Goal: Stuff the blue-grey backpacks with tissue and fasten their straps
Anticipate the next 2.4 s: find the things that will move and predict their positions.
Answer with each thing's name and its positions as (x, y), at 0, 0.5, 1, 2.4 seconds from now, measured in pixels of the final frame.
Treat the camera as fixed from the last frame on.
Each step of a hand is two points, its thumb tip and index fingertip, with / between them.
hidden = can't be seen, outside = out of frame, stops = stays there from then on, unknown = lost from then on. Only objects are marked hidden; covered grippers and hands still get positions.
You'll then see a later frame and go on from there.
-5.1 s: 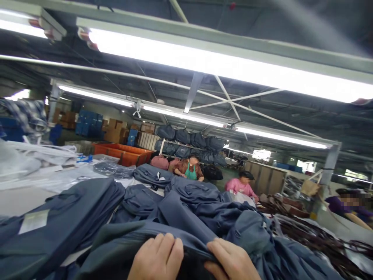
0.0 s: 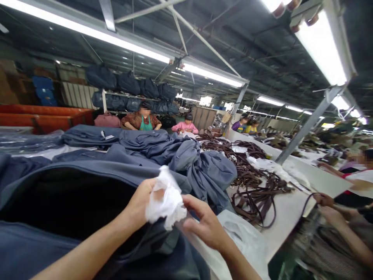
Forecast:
white translucent plastic bag: (204, 233) (190, 211) (190, 209) (192, 223)
left hand: (170, 191)/(174, 190) (161, 193)/(166, 191) (151, 169)/(165, 149) (185, 203)/(177, 213)
right hand: (184, 214)/(177, 206) (204, 188)/(205, 194) (205, 182)/(211, 193) (196, 194)/(199, 201)

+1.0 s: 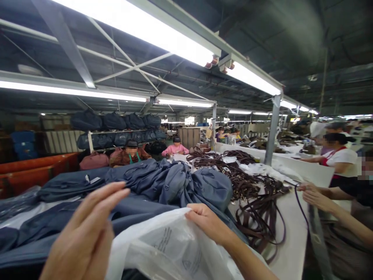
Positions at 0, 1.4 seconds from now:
white translucent plastic bag: (172, 250) (181, 268)
left hand: (120, 217)/(133, 193) (169, 243)/(161, 259)
right hand: (182, 214)/(193, 224) (184, 229)/(189, 236)

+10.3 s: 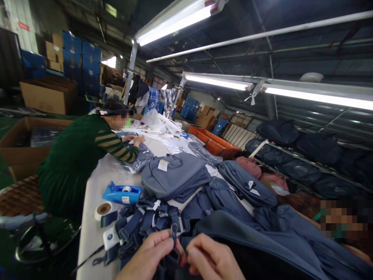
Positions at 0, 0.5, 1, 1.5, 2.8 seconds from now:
blue-grey backpack: (251, 253) (253, 256) (239, 253) (220, 254) (253, 270)
left hand: (179, 240)/(181, 257) (182, 261)/(182, 278) (187, 275)/outside (162, 240)/(155, 258) (193, 230)/(191, 235)

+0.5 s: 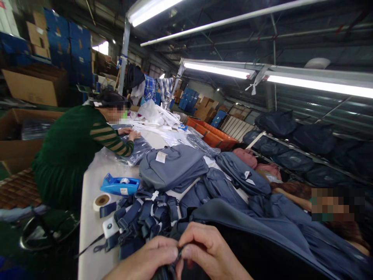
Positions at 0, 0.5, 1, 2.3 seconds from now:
blue-grey backpack: (251, 245) (237, 242) (218, 241) (248, 254)
left hand: (179, 251)/(179, 266) (184, 264)/outside (161, 229)/(154, 246) (191, 218)/(189, 223)
right hand: (180, 252)/(177, 258) (178, 269)/(175, 271) (198, 209)/(194, 216) (200, 209)/(198, 213)

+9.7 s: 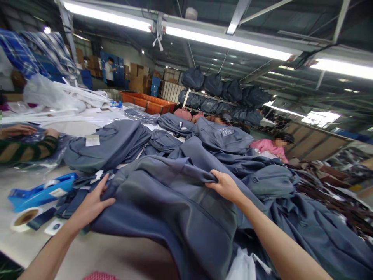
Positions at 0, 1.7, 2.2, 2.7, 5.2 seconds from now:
blue-grey backpack: (169, 206) (166, 205) (150, 203) (164, 237) (135, 235)
right hand: (209, 186)/(212, 185) (132, 227)/(142, 215) (51, 225)/(97, 240) (207, 241)/(174, 255) (137, 238)/(138, 213)

